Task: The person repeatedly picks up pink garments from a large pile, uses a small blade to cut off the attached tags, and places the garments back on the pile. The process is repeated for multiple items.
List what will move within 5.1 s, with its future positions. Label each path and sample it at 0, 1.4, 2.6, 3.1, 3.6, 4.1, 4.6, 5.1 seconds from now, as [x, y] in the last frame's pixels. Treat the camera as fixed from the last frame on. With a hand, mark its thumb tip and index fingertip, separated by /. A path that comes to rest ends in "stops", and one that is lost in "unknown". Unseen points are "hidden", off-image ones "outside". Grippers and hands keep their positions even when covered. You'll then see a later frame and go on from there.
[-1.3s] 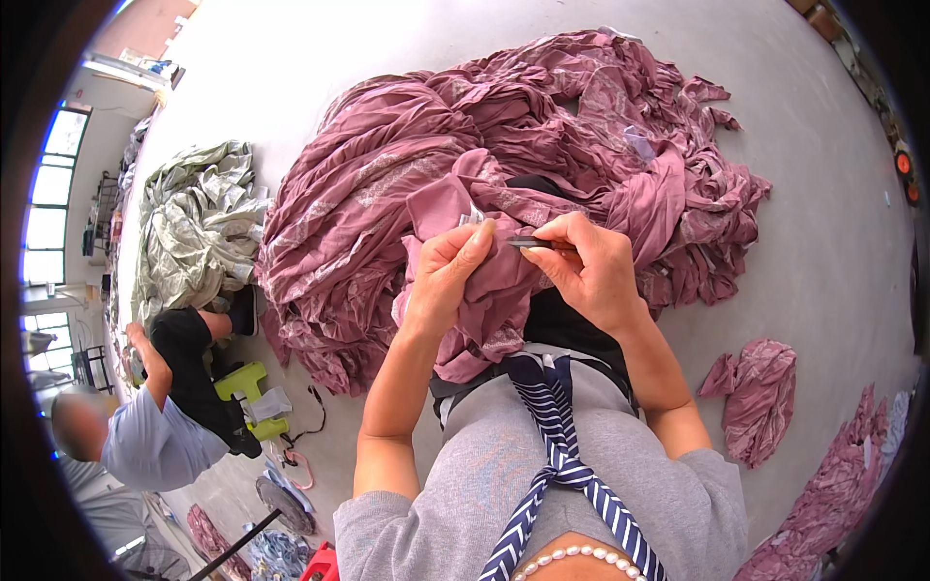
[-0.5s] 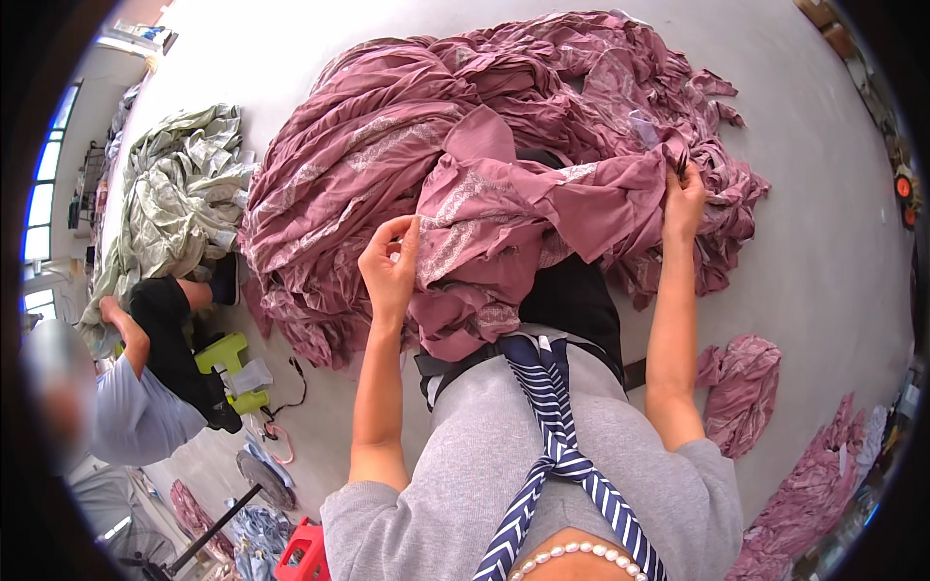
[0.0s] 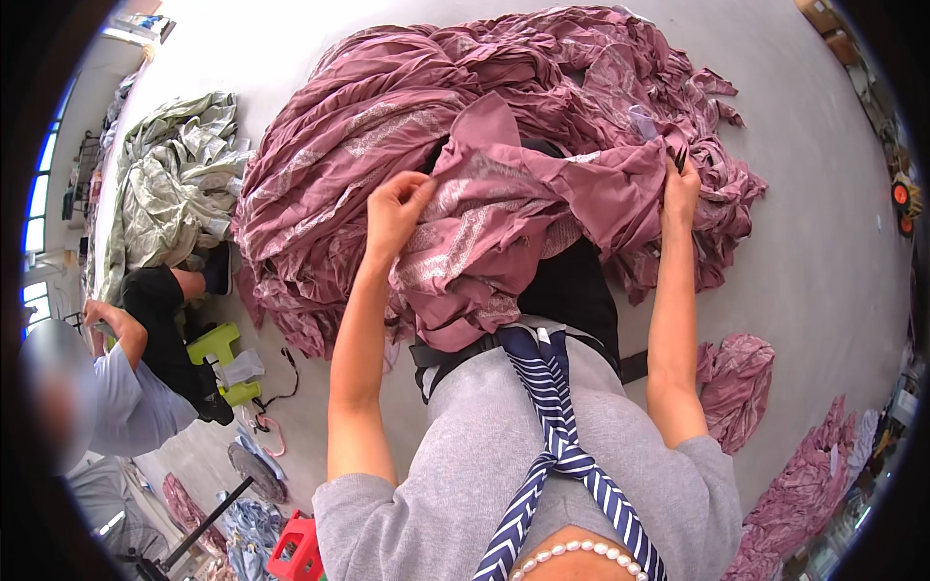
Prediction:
pink patterned shirt: [494, 225] [468, 214] [496, 223] [482, 219] [486, 228] [482, 218] [482, 231] [474, 226]
small black thread snips: [679, 160] [582, 96] [604, 196] [635, 211] [667, 249] [549, 201] [537, 204] [537, 223]
left hand: [432, 184]/[430, 180] [385, 178]/[389, 169] [427, 221]/[435, 212] [436, 207]/[419, 197] [520, 183]/[525, 196] [485, 154]/[488, 155] [491, 158]/[496, 157] [477, 150]/[487, 150]
right hand: [662, 150]/[660, 151] [567, 103]/[577, 88] [591, 191]/[600, 180] [599, 203]/[604, 187] [630, 227]/[643, 212] [545, 217]/[564, 193] [537, 214]/[550, 195] [534, 237]/[547, 211]

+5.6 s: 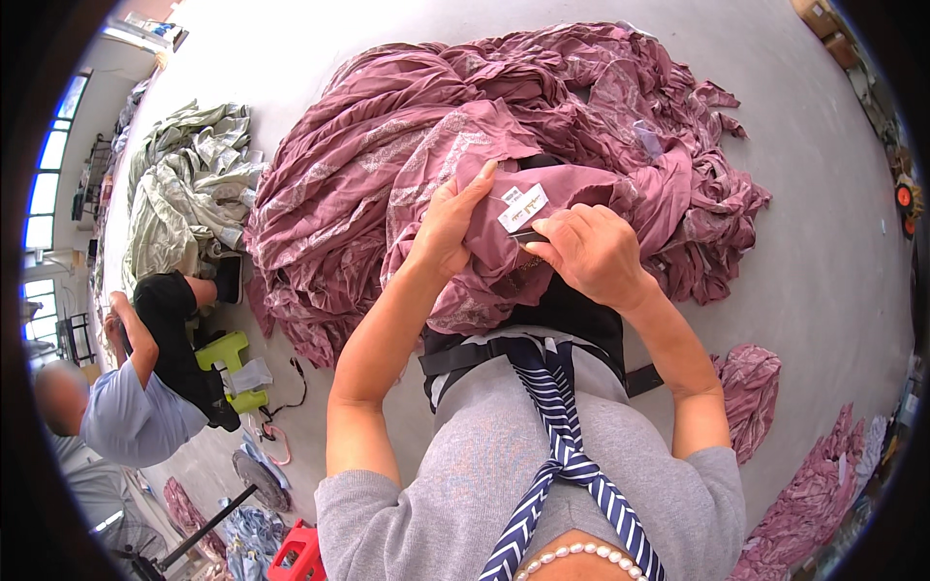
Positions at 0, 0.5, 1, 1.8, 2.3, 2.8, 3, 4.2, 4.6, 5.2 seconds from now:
pink patterned shirt: [482, 244] [485, 225] [486, 216] [484, 206] [484, 210] stops
small black thread snips: [532, 235] [581, 231] [564, 233] [550, 226] [552, 228] [584, 226] [567, 232] [566, 240] stops
left hand: [488, 170]/[497, 170] [506, 221]/[511, 213] [481, 219]/[491, 205] [490, 231]/[489, 210] [524, 248]/[504, 212] [506, 233]/[494, 210] [502, 232]/[493, 211] [501, 239]/[494, 217] stops
right hand: [532, 249]/[545, 229] [571, 241]/[587, 223] [556, 242]/[573, 226] [547, 236]/[556, 224] [546, 233]/[557, 222] [557, 226]/[567, 203] [531, 229]/[539, 216] [556, 252]/[579, 240] [566, 240]/[577, 228] [560, 250]/[581, 241]

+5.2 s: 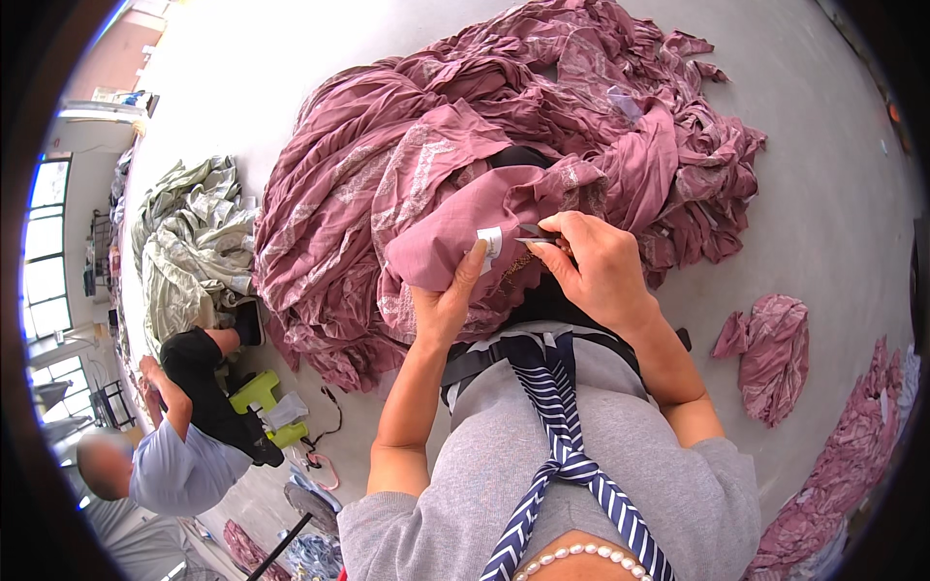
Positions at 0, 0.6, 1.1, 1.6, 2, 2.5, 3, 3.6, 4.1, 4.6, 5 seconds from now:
pink patterned shirt: [453, 225] [452, 225] [453, 224] [453, 224] [459, 222] [467, 231] [468, 235] [466, 248] [490, 250] [474, 248] [442, 248]
small black thread snips: [541, 235] [557, 216] [540, 234] [561, 227] [578, 212] [581, 219] [583, 224] [599, 228] [593, 246] [635, 238] [524, 208]
left hand: [477, 250]/[467, 225] [474, 251]/[464, 229] [476, 252]/[468, 230] [471, 249]/[465, 229] [474, 242]/[473, 217] [436, 228]/[439, 208] [409, 225]/[414, 207] [324, 276]/[324, 282] [491, 251]/[499, 237] [442, 242]/[419, 213] [438, 278]/[425, 265]
right hand: [533, 248]/[554, 233] [549, 223]/[556, 208] [532, 248]/[548, 229] [525, 242]/[528, 203] [549, 191]/[556, 197] [612, 160]/[614, 177] [549, 217]/[555, 215] [589, 213]/[593, 207] [581, 232]/[581, 225] [617, 228]/[625, 218] [510, 208]/[474, 188]

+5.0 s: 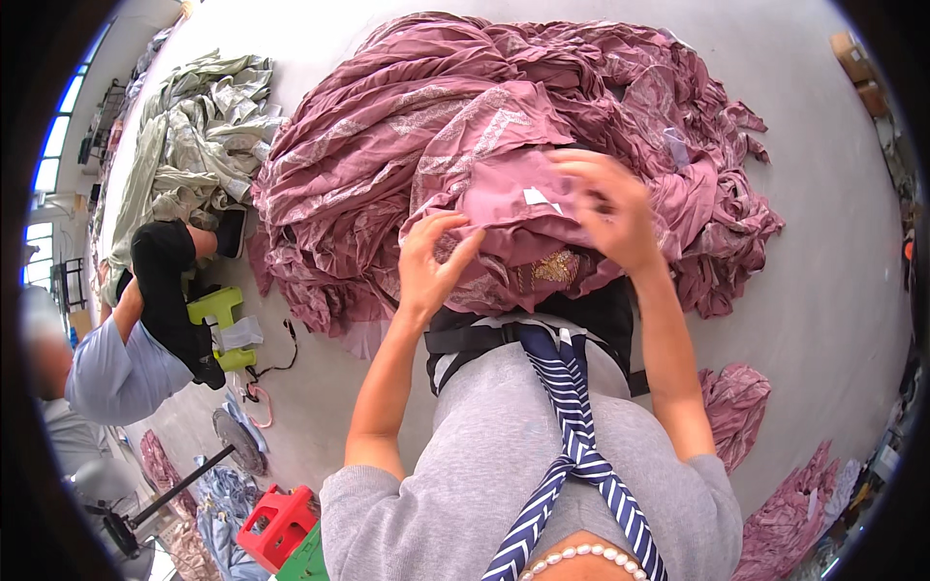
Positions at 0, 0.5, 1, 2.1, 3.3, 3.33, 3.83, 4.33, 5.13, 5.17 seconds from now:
pink patterned shirt: [497, 211] [501, 201] [476, 211] [498, 199] [513, 208] [515, 208] [517, 207] [527, 206] [511, 205] [510, 202]
small black thread snips: [597, 202] [542, 176] [612, 195] [539, 337] [599, 235] [595, 238] [614, 244] [629, 249] [579, 204] [584, 205]
left hand: [475, 239]/[464, 223] [504, 225]/[478, 190] [549, 257]/[551, 229] [488, 207]/[485, 200] [490, 232]/[483, 215] [490, 233]/[484, 215] [491, 242]/[489, 222] [490, 227]/[489, 209] [530, 253]/[535, 240] [527, 249]/[532, 236]
right hand: [581, 197]/[561, 165] [551, 180]/[544, 169] [593, 210]/[579, 197] [544, 333]/[532, 317] [574, 232]/[584, 218] [572, 234]/[582, 223] [583, 214]/[588, 207] [604, 250]/[619, 233] [542, 210]/[559, 195] [551, 210]/[570, 191]

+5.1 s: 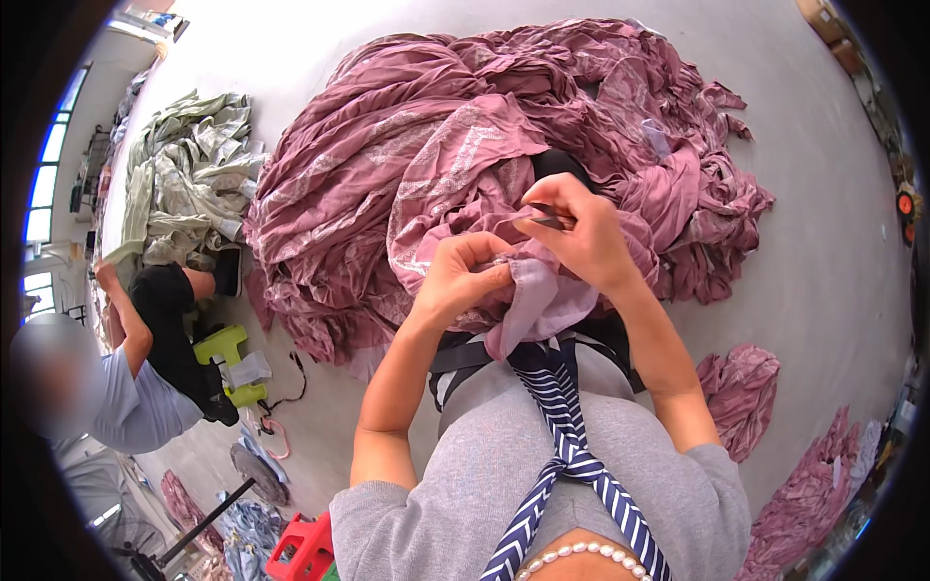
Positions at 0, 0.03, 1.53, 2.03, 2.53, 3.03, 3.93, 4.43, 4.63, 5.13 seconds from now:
pink patterned shirt: [487, 225] [485, 222] [487, 259] [456, 258] [494, 253] [502, 233] [550, 253] [526, 260] [516, 269] [502, 273]
small black thread snips: [552, 216] [556, 217] [541, 362] [503, 289] [543, 262] [582, 235] [666, 173] [652, 163] [639, 160] [571, 254]
left hand: [511, 270]/[515, 256] [507, 267]/[511, 253] [448, 320]/[468, 289] [300, 258]/[271, 241] [486, 172]/[489, 155] [531, 271]/[525, 242] [568, 177]/[562, 146] [524, 244]/[517, 218] [514, 256]/[525, 229] [514, 243]/[521, 223]
right hand: [515, 228]/[531, 210] [524, 227]/[542, 205] [516, 335]/[513, 304] [500, 297]/[501, 273] [588, 228]/[575, 232] [548, 237]/[555, 233] [631, 156]/[624, 178] [623, 151]/[620, 162] [614, 151]/[612, 161] [540, 238]/[547, 209]

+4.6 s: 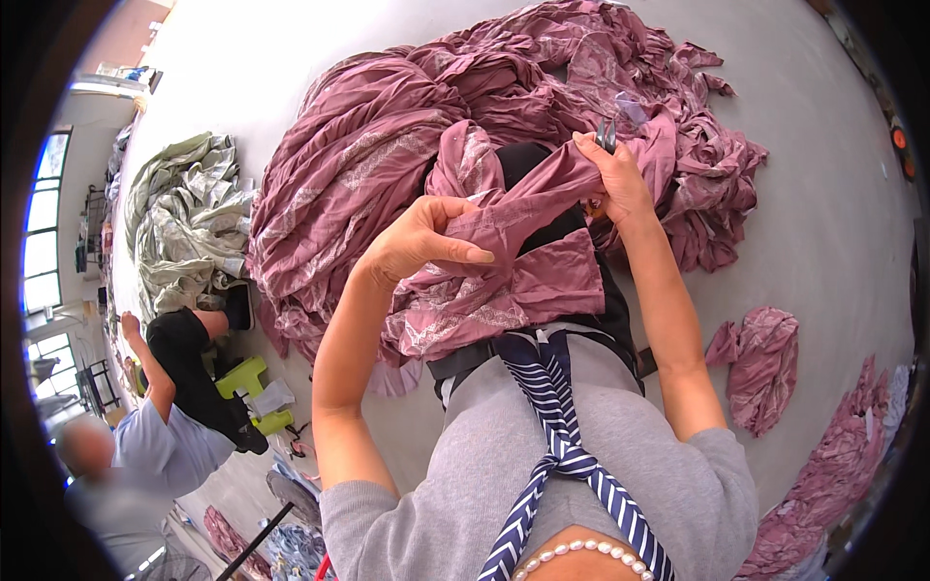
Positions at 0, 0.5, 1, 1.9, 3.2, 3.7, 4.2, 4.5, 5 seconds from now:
pink patterned shirt: [494, 269] [476, 277] [472, 270] [469, 265] [478, 265] [512, 277] [509, 289] [503, 286] [485, 264]
small black thread snips: [606, 138] [540, 247] [552, 200] [546, 265] [606, 257] [616, 235] [613, 211] [609, 213] [603, 211]
left hand: [484, 258]/[494, 229] [483, 245]/[489, 223] [482, 246]/[480, 230] [438, 248]/[430, 253] [577, 249]/[556, 244] [536, 242]/[533, 243] [516, 266]/[526, 251] [490, 275]/[508, 264] [504, 256]/[509, 248]
right hand: [579, 133]/[579, 144] [507, 236]/[507, 207] [511, 210]/[527, 186] [528, 240]/[526, 230] [579, 262]/[581, 262] [582, 238]/[585, 241] [577, 215]/[582, 217] [572, 216]/[580, 222] [568, 212]/[577, 216]

